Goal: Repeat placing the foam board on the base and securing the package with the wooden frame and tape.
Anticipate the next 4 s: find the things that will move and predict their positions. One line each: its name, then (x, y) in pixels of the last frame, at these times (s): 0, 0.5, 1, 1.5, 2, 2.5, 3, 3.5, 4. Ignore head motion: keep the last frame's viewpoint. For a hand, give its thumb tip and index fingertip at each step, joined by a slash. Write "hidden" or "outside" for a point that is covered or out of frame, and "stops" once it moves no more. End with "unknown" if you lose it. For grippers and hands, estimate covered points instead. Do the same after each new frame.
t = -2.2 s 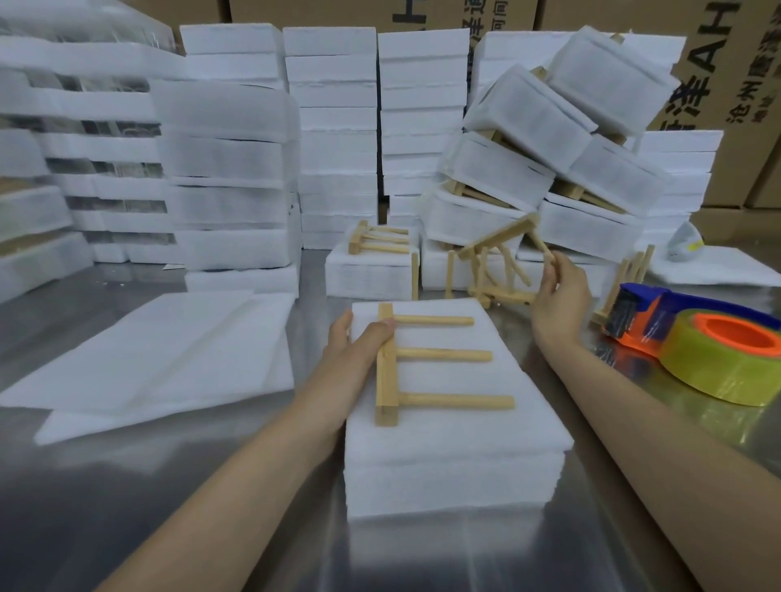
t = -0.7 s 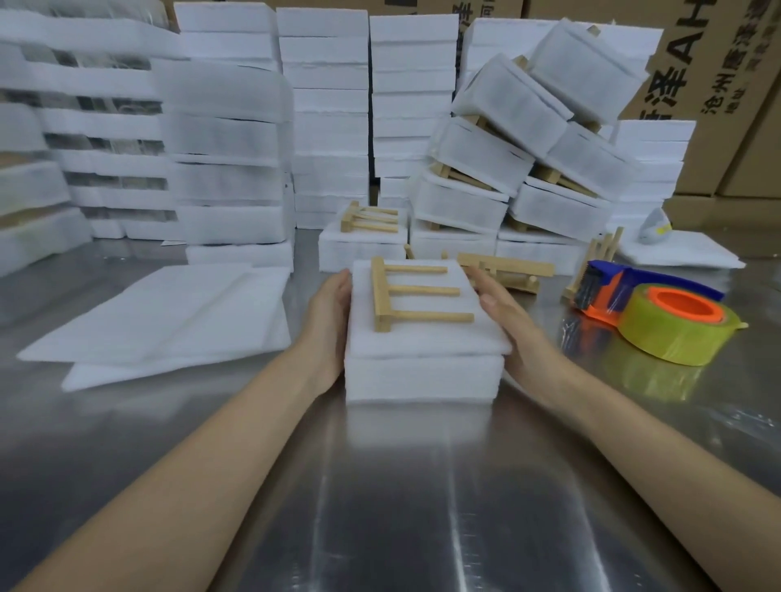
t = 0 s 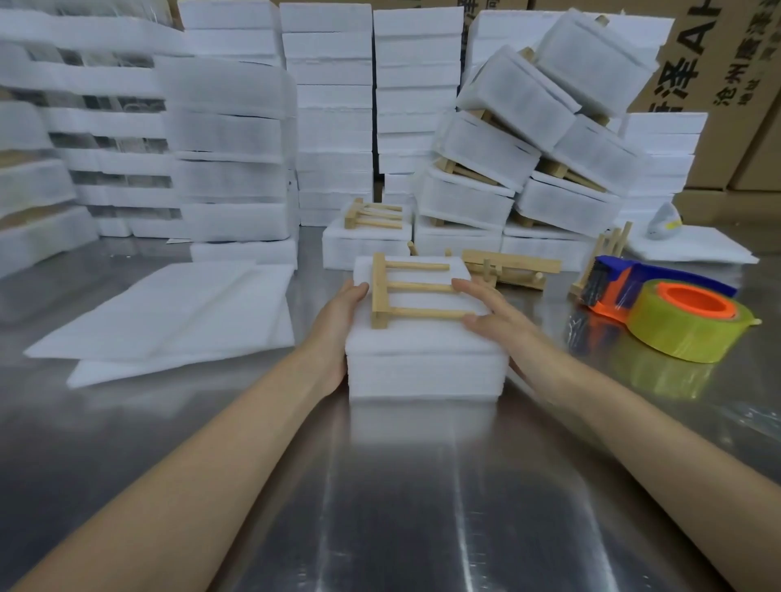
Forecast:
blue and orange tape dispenser: (671, 309) (663, 307) (650, 258) (632, 189) (539, 238) (536, 244) (550, 232) (589, 243) (572, 242)
left hand: (366, 284)/(382, 276) (370, 288)/(384, 272) (364, 273)/(381, 279) (350, 229)/(381, 224) (392, 204)/(444, 260) (422, 248)/(440, 253) (408, 236)/(426, 247) (292, 208)/(299, 238) (301, 226)/(307, 256)
right hand: (452, 308)/(439, 276) (688, 288)/(738, 293) unknown

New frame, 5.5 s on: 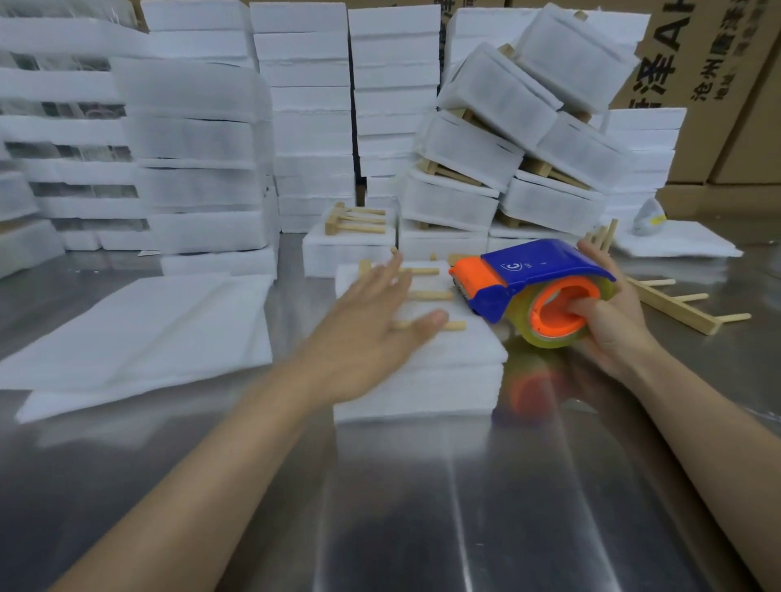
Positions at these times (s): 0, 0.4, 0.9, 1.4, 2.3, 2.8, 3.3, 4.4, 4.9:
white foam package with wooden frame on top: (419, 348) (423, 346) (418, 347) (392, 341) (392, 341) (392, 341) (392, 341) (411, 342) (436, 315)
blue and orange tape dispenser: (537, 289) (568, 284) (587, 290) (604, 299) (605, 277) (643, 311) (653, 311) stops
left hand: (443, 307)/(419, 264) (452, 335)/(418, 283) (455, 339)/(423, 283) (511, 264)/(511, 275) (513, 286)/(514, 298) (526, 232)/(520, 293) (537, 226)/(533, 289) (346, 296)/(363, 301) (365, 307)/(379, 288)
right hand: (566, 314)/(582, 249) (603, 307)/(618, 221) (637, 310)/(649, 231) (648, 314)/(644, 257) (639, 292)/(644, 229) (670, 286)/(680, 309) (516, 297)/(529, 270) (476, 315)/(482, 289) (490, 313)/(490, 323)

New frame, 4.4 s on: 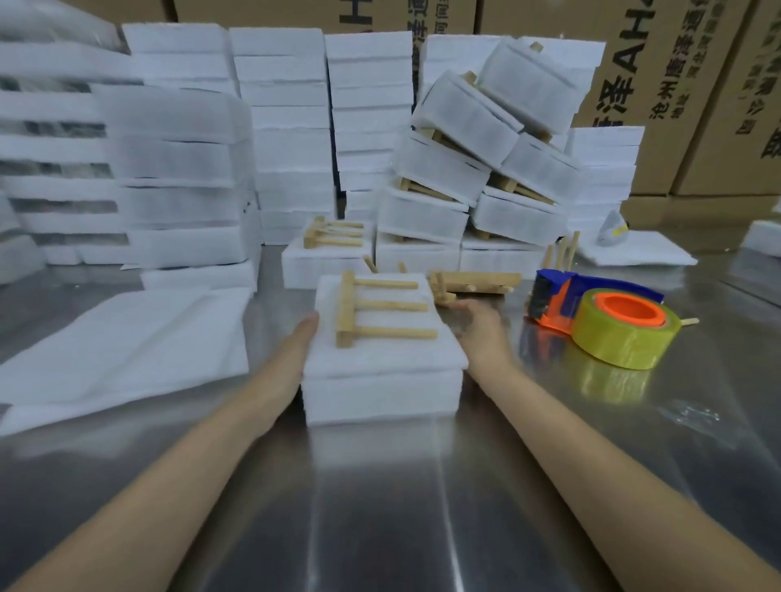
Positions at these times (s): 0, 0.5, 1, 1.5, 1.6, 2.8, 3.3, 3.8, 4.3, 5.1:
white foam package with wooden frame on top: (382, 350) (400, 326) (400, 326) (352, 292) (345, 272) (327, 218) stops
white foam tray holding six glass cups: (171, 114) (171, 114) (171, 114) (171, 114) (171, 114) (164, 116) (248, 178) (365, 366) (367, 411) (367, 411)
thin white foam board: (95, 345) (95, 345) (95, 345) (95, 345) (95, 345) (95, 345) (95, 345) (70, 360) (99, 350) (287, 170)
left hand: (317, 309)/(334, 313) (332, 320)/(345, 302) (323, 311)/(360, 309) (257, 285)/(308, 276) (269, 280)/(315, 275) unknown
right hand: (443, 324)/(450, 299) (453, 322)/(448, 332) (458, 280)/(414, 301) (380, 346)/(364, 272) (378, 324)/(371, 247) (190, 131)/(168, 81) (277, 263)/(271, 199) (424, 324)/(401, 315) (437, 305)/(411, 304) (439, 289)/(421, 280)

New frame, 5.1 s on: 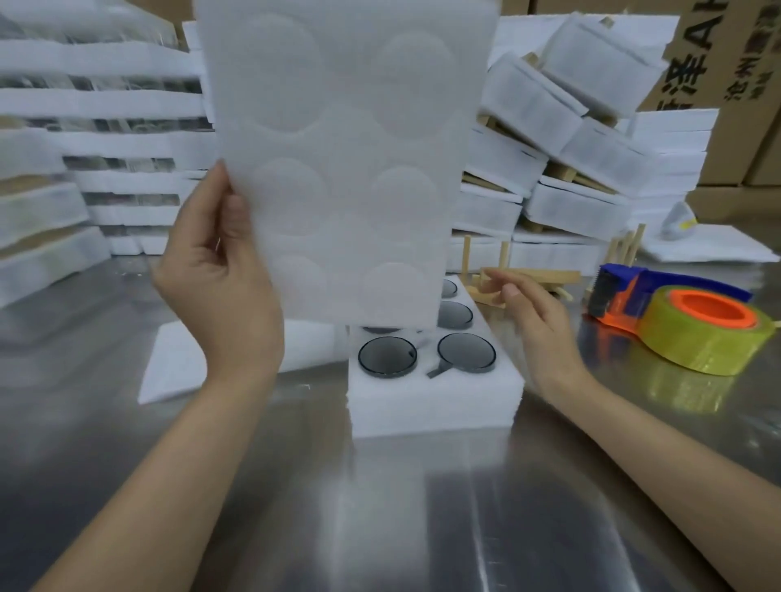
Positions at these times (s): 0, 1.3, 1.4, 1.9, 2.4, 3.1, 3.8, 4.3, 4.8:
thin white foam board: (344, 159) (430, 322) (437, 320) (429, 327) (424, 330) (427, 330) stops
three-peg wooden frame: (537, 278) (537, 278) (537, 278) (537, 278) (537, 278) (512, 272) (409, 238) (426, 298) (415, 316)
left hand: (228, 191)/(221, 159) (361, 281)/(378, 289) (395, 319)/(395, 293) (380, 315)/(388, 307) (400, 326)/(402, 309) (400, 325)/(397, 306) (398, 324)/(393, 308) (395, 326)/(392, 305) (373, 313)/(384, 308)
right hand: (502, 281)/(482, 271) (477, 328)/(475, 278) (475, 325)/(480, 271) (469, 321)/(468, 294) (466, 319)/(461, 291) (539, 261)/(543, 249) (448, 201)/(448, 206) (442, 295)/(437, 296) (428, 311)/(422, 309)

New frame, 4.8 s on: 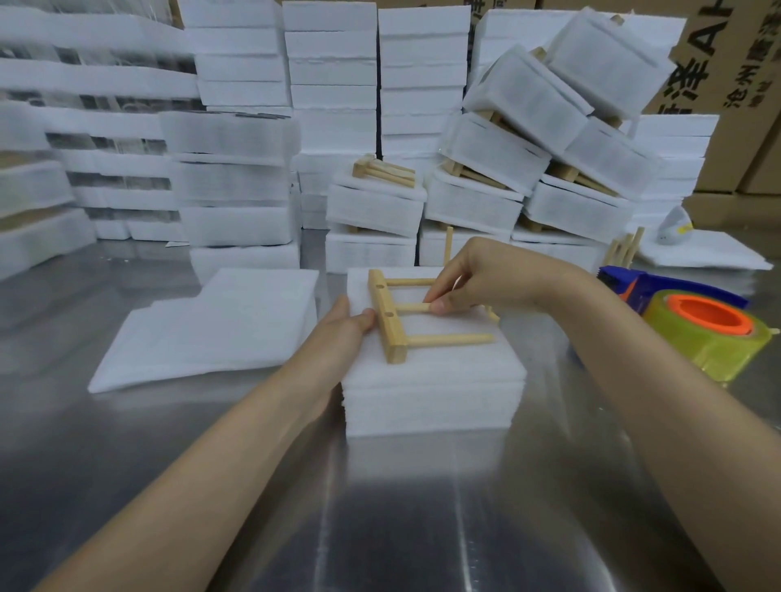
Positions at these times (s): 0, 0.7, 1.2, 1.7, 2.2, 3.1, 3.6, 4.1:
blue and orange tape dispenser: (689, 322) (689, 322) (689, 322) (674, 323) (680, 224) (556, 256) (562, 252) (692, 218)
three-peg wooden frame: (449, 247) (469, 264) (463, 260) stops
left hand: (371, 309)/(382, 304) (357, 293)/(381, 307) (349, 284)/(384, 299) (354, 282)/(394, 299) (367, 285)/(420, 295) (437, 249)/(450, 262) (419, 257)/(438, 255) (272, 193)/(288, 186)
right hand: (427, 308)/(422, 306) (481, 266)/(479, 291) (526, 261)/(509, 250) (698, 294)/(736, 311) (727, 248)/(704, 241) (576, 312)/(602, 221) (578, 300)/(628, 190) (707, 230)/outside

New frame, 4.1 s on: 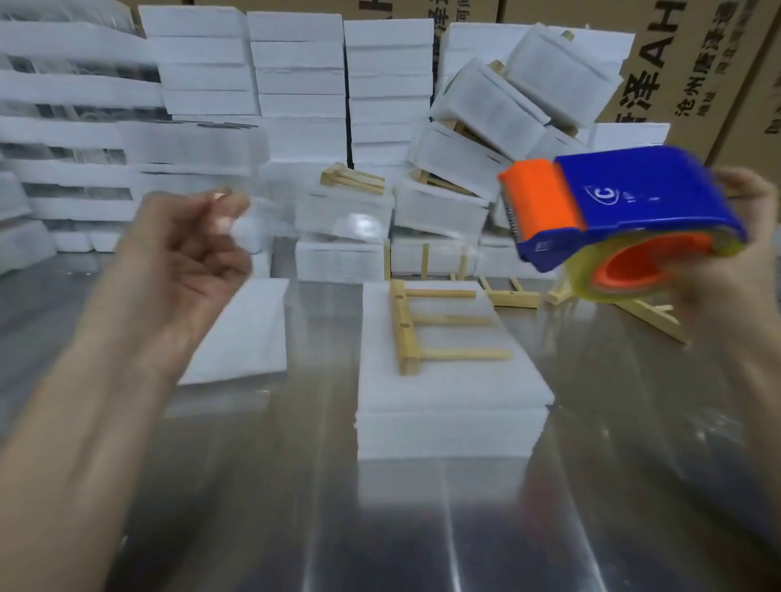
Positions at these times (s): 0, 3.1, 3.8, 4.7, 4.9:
blue and orange tape dispenser: (622, 223) (628, 315) (647, 312) (703, 271) (688, 279)
left hand: (225, 205)/(238, 198) (460, 287)/(436, 265) (537, 294)/(524, 313) (540, 290)/(540, 300) (553, 266)/(542, 306)
right hand: (645, 234)/(710, 170) (613, 311)/(607, 283) (689, 328)/(680, 271) (737, 293)/(771, 232) (696, 287)/(687, 297)

